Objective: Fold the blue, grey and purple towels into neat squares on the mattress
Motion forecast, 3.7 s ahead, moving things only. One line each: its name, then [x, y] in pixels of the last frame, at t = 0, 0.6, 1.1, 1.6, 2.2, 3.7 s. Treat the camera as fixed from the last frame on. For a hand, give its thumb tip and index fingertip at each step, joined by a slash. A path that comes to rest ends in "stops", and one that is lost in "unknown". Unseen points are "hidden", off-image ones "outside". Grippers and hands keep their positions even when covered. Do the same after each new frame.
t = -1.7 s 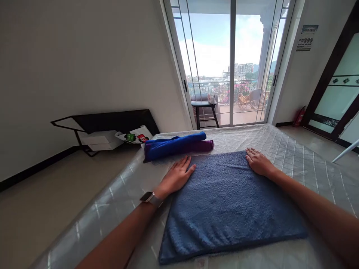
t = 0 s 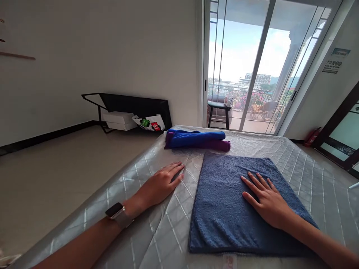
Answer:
grey-blue towel: [244, 200] [266, 157] [267, 155] [272, 155] stops
royal blue towel: [196, 138] [196, 138] [196, 138] [197, 137] [208, 217] [243, 227]
left hand: [183, 173]/[186, 165] [183, 173]/[186, 166] [183, 173]/[186, 166] [183, 173]/[186, 166] [164, 159]/[170, 158] [206, 197]/[211, 188]
right hand: [242, 193]/[240, 176] [270, 155]/[266, 149] [264, 152]/[259, 150] [217, 139]/[219, 128] [237, 165]/[236, 157] [239, 189]/[234, 179]

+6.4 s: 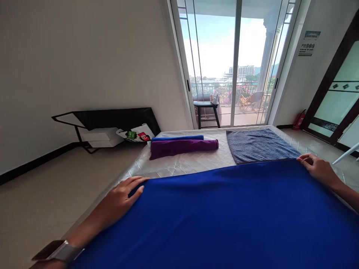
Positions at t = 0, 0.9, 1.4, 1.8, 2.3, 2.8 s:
royal blue towel: [219, 220] [207, 219] [214, 223] stops
right hand: [295, 155]/[296, 160] [249, 163]/[244, 156] [252, 180]/[247, 166] [295, 169]/[291, 159] [247, 221]/[240, 189] unknown

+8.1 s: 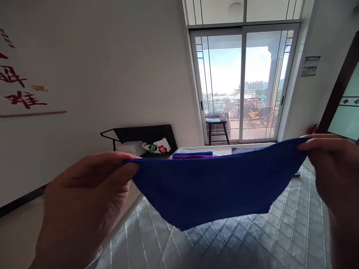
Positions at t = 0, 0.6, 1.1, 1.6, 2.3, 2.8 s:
royal blue towel: [216, 187] [219, 191] [217, 208] [217, 218] [218, 221] [212, 214]
left hand: [141, 164]/[125, 155] [162, 155]/[155, 149] unknown

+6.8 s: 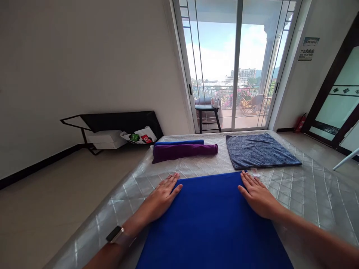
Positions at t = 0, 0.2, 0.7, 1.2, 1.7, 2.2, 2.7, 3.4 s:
left hand: [179, 185]/[180, 174] [179, 184]/[180, 175] [182, 184]/[180, 173] [227, 191]/[221, 178] [175, 202]/[170, 185] [173, 199]/[168, 185] [246, 227]/[239, 199] [176, 242]/[171, 212]
right hand: [237, 186]/[237, 173] [238, 183]/[236, 170] [236, 185]/[238, 172] [238, 184]/[238, 172] [237, 184]/[238, 171] [244, 211]/[245, 190] [244, 210]/[245, 190] [250, 248]/[248, 213]

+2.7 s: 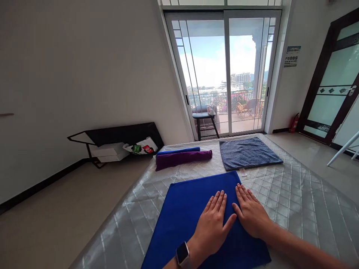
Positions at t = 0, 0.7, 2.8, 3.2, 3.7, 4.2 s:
left hand: [233, 215]/[228, 194] [178, 232]/[173, 209] unknown
right hand: [231, 202]/[234, 186] [236, 230]/[236, 205] [224, 185]/[229, 172] stops

